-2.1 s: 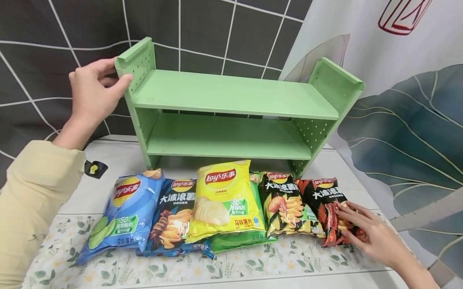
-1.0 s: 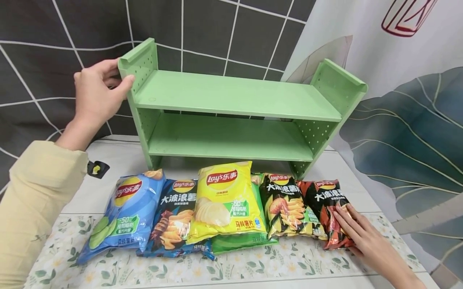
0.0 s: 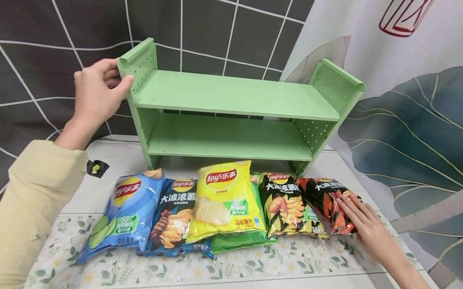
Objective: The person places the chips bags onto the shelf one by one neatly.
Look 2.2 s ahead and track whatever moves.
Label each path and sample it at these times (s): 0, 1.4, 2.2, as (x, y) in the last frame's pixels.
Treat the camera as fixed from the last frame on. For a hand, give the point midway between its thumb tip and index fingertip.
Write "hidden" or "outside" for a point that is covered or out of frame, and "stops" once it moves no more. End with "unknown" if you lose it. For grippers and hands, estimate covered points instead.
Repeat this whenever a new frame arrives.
red and black chips bag: (331, 203) (334, 189) (326, 158)
right hand: (350, 212) (365, 203) (361, 169)

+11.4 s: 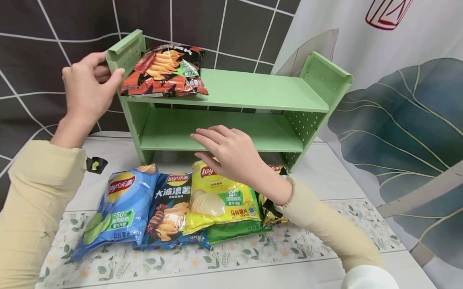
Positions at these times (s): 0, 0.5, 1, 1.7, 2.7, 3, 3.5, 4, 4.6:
right hand: (195, 144) (208, 160) (210, 185) (214, 211) (219, 212) (219, 211) (219, 206) (221, 197) (230, 194)

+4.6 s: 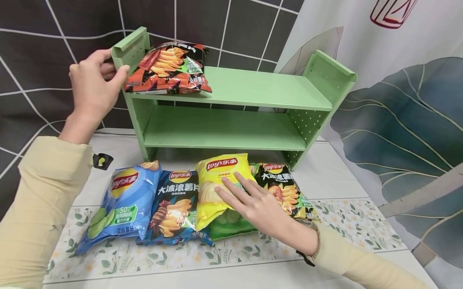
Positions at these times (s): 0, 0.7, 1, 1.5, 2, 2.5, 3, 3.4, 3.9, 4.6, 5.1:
yellow chips bag: (226, 188) (233, 189) (238, 185) (247, 178) (257, 160) (264, 126) (261, 102) (251, 96) (246, 83) (242, 77) (239, 74)
right hand: (233, 191) (243, 190) (248, 188) (260, 183) (270, 166) (277, 134) (274, 107) (262, 99) (263, 87) (247, 86) (239, 89)

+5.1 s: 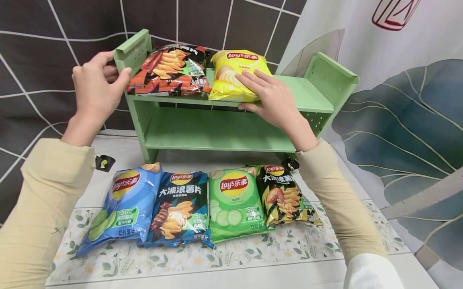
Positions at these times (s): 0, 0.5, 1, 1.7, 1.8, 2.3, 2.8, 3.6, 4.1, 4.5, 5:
right hand: (240, 91) (239, 88) (241, 84) (232, 94) (228, 99) (200, 132) (171, 175) (143, 214) (129, 222) (122, 228) (123, 230)

